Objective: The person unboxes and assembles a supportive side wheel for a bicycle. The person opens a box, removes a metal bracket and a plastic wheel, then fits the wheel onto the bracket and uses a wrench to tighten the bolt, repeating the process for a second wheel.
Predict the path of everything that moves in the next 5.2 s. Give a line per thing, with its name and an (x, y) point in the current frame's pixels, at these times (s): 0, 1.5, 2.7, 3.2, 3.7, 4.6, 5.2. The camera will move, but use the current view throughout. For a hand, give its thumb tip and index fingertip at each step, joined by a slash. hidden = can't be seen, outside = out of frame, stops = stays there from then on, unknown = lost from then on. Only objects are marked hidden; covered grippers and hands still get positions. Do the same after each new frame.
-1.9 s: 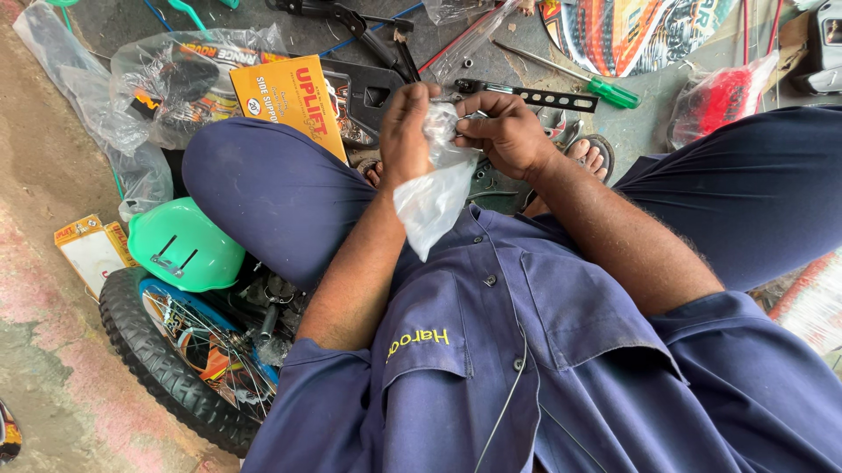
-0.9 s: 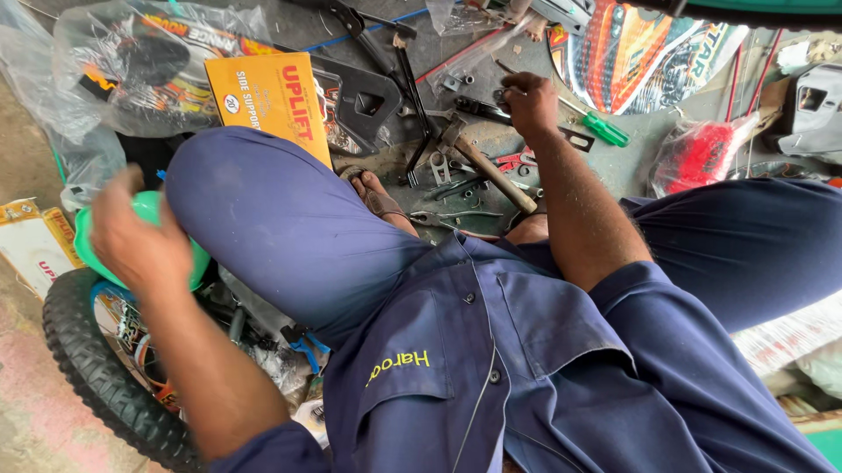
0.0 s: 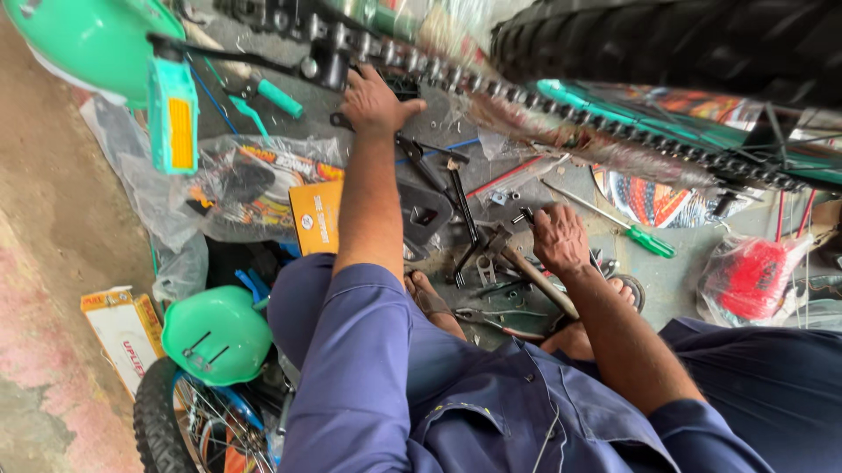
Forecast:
black slotted metal bracket: hidden (556, 239) (525, 297) (549, 262) (543, 262) (536, 317) (523, 293)
black plastic training wheel: (395, 81) (496, 309) (515, 296) (516, 302) (521, 302) (543, 276) (523, 213)
neon yellow hubcap: hidden hidden hidden hidden hidden (508, 280) (448, 179)
left hand: (421, 107)/(358, 63) (441, 243)/(486, 191) (470, 247)/(499, 195) (480, 250)/(507, 199) (509, 274)/(519, 213) (555, 306)/(513, 214) (485, 170)/(436, 165)
right hand: (535, 228)/(537, 221) (548, 254)/(553, 241) (501, 317)/(513, 275) (524, 287)/(543, 255) (529, 270)/(548, 242) (567, 241)/(527, 213) (502, 234)/(540, 187)

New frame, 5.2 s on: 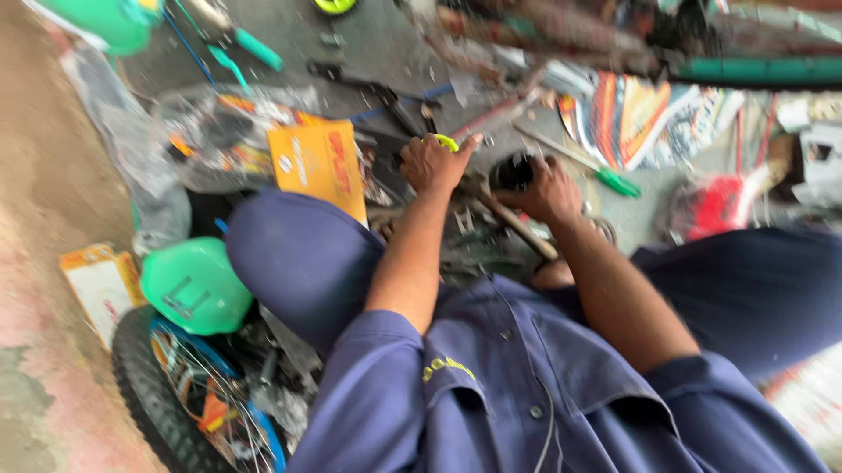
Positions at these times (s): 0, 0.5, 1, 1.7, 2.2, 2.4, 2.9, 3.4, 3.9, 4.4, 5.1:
black slotted metal bracket: (516, 255) (511, 249) (506, 231) (504, 261) (507, 260) (507, 259) (503, 261) (495, 231) (531, 199) (577, 202) (641, 181)
black plastic training wheel: (516, 175) (549, 184) (535, 196) stops
black plastic training wheel: (334, 5) (366, 11) (395, 17) (488, 214) (468, 204) (469, 204) (479, 213) (492, 207) (492, 204) (478, 177) (478, 168)
neon yellow hubcap: (445, 143) (466, 118) stops
neon yellow hubcap: (334, 4) (365, 8) (393, 11) hidden hidden hidden hidden hidden hidden (455, 168) (468, 166)
left hand: (481, 141)/(434, 138) (413, 41)/(390, 32) (425, 58)/(406, 50) (452, 221)/(470, 161) (430, 199)/(456, 141) (437, 204)/(459, 144) (415, 188)/(477, 147) (458, 201)/(489, 150) (460, 192)/(489, 155) (486, 188)/(461, 130) (494, 184)/(449, 152)
right hand: (497, 202)/(534, 159) (530, 218)/(549, 199) (511, 202)/(530, 191) (497, 181)/(502, 155) (509, 208)/(511, 211) (503, 209)/(506, 201) (507, 229)/(512, 225) (489, 232)/(498, 224) (528, 189)/(537, 195) (560, 159)/(559, 167) (551, 189)/(552, 180)

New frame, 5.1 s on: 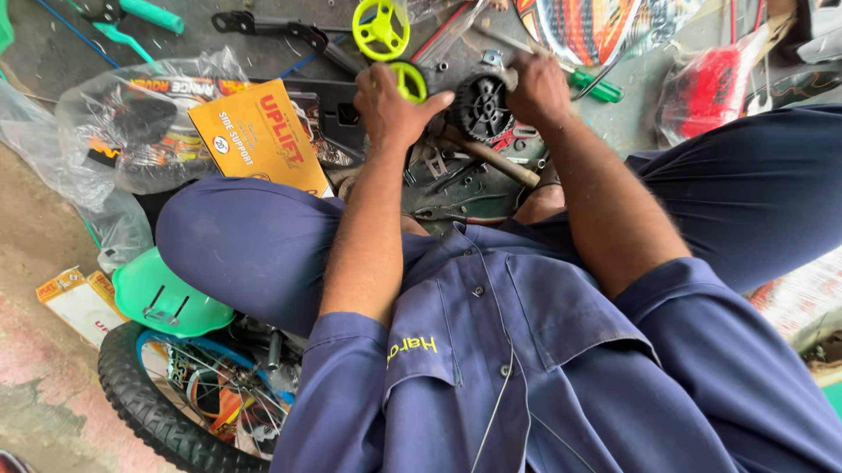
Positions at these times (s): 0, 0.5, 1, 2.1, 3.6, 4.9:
black plastic training wheel: (418, 84) (464, 62) (450, 69) (436, 107) stops
neon yellow hubcap: (408, 83) (452, 64) (440, 71) (361, 107) (374, 112) (374, 112)
left hand: (446, 97)/(385, 70) (487, 103)/(446, 62) (450, 73)/(424, 42) (407, 84)/(394, 80) (437, 85)/(427, 63) (473, 96)/(464, 76)
right hand: (514, 87)/(515, 75) (482, 45)/(468, 51) (457, 72)/(460, 72) (515, 104)/(514, 86) (479, 69)/(486, 56) (499, 49)/(457, 71)

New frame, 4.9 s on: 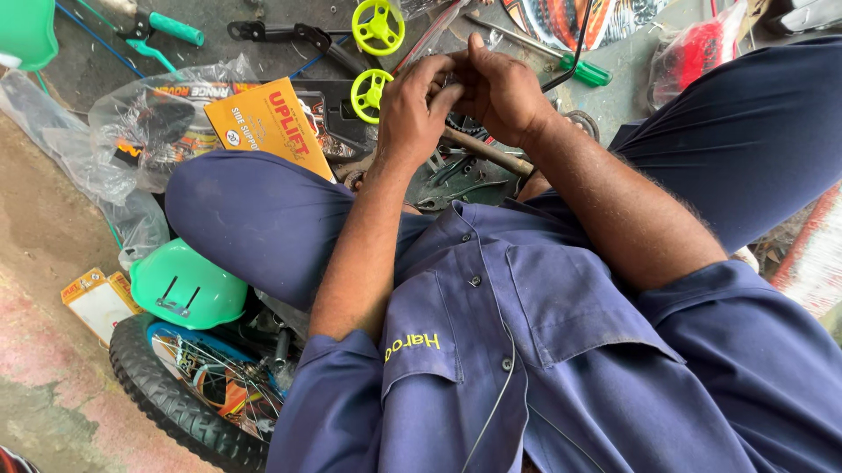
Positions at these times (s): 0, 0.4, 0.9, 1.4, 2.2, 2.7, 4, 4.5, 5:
black slotted metal bracket: (579, 47) (579, 47) (579, 47) (579, 47) (386, 77) (289, 83) (379, 197) (377, 201) (382, 195)
black plastic training wheel: (422, 98) (422, 98) (422, 98) (422, 98) (422, 98) (422, 98) (444, 64) (401, 41) (402, 44)
steel axle bolt: hidden (450, 84) hidden hidden hidden (264, 41) hidden (414, 41) (409, 48)
left hand: (457, 83)/(447, 65) (444, 74)/(442, 63) (376, 54)/(368, 65) (410, 127)/(391, 106) (368, 49)/(396, 53) (266, 70)/(323, 60) (427, 107)/(420, 82) (413, 103)/(412, 79) (413, 132)/(417, 52)
right hand: (479, 38)/(441, 63) (492, 24)/(440, 66) (481, 67)/(474, 62) (532, 84)/(518, 77) (438, 69)/(424, 54) (469, 78)/(481, 62) (454, 142)/outside (463, 42)/outside (427, 121)/outside

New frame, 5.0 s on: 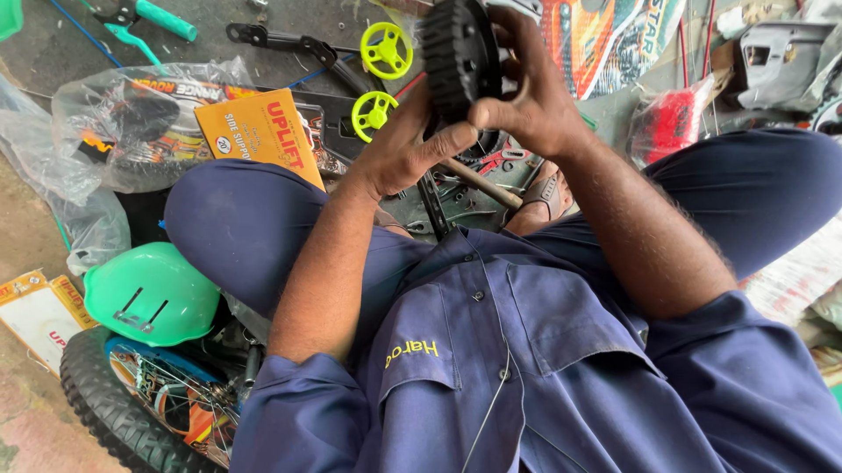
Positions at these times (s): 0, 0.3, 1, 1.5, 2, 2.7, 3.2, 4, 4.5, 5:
black slotted metal bracket: (430, 200) (433, 193) (388, 225) (353, 247) (351, 266) (342, 246) (313, 224) (267, 188) (281, 125) (296, 122)
black plastic training wheel: (462, 60) (410, 46) (454, 57) (433, 117) (429, 148) (421, 104) (437, 90) (430, 132) (440, 136) (444, 145)
steel axle bolt: (470, 64) (465, 63) (455, 60) (433, 119) (428, 113) (420, 103) (438, 93) (431, 132) hidden hidden
small steel washer: hidden hidden hidden hidden (439, 145) (420, 105) (438, 94) (431, 133) hidden hidden
left hand: (469, 141)/(469, 71) (445, 80)/(424, 51) (445, 86)/(441, 61) (408, 117)/(423, 118) (409, 149)/(415, 139) (390, 110)/(398, 79) (417, 85)/(404, 32) (420, 94)/(415, 69) (437, 80)/(433, 74) (449, 85)/(444, 83)
right hand: (475, 134)/(493, 13) (482, 62)/(478, 40) (514, 101)/(506, 94) (512, 78)/(507, 68) (448, 143)/(449, 140) (510, 62)/(515, 48) (514, 102)/(501, 107) (497, 95)/(491, 91) (456, 127)/(450, 121) (450, 135)/(437, 129)

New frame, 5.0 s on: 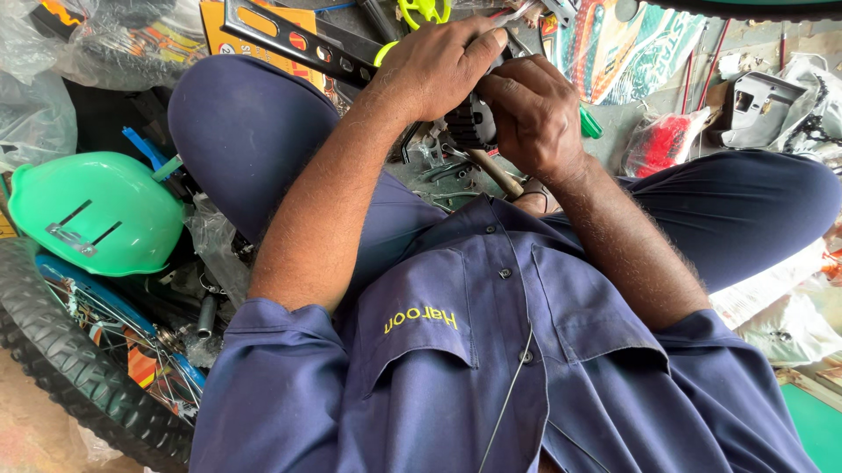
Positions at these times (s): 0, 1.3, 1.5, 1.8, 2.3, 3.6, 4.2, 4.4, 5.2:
black slotted metal bracket: (303, 45) (348, 73) (364, 64) (387, 52) (351, 5) (317, 64) (318, 80) (316, 82) (328, 87)
black plastic training wheel: (471, 105) (479, 41) outside outside (490, 40) (479, 59) (484, 64) (481, 63) (490, 71)
red-handled pliers: (438, 215) (438, 215) (438, 215) (438, 215) (438, 215) (530, 157) (547, 121) (540, 122) (534, 120)
small steel washer: hidden (480, 44) outside outside (493, 38) hidden hidden hidden hidden
small steel nut: hidden (485, 46) outside outside (493, 38) (480, 57) hidden hidden hidden
left hand: (498, 39)/(485, 40) (477, 58)/outside outside outside (473, 49)/outside (472, 64)/outside (464, 85)/outside (461, 86)/(490, 1) (466, 95)/(499, 12)
right hand: (488, 92)/(479, 81) (687, 128)/(742, 101) unknown

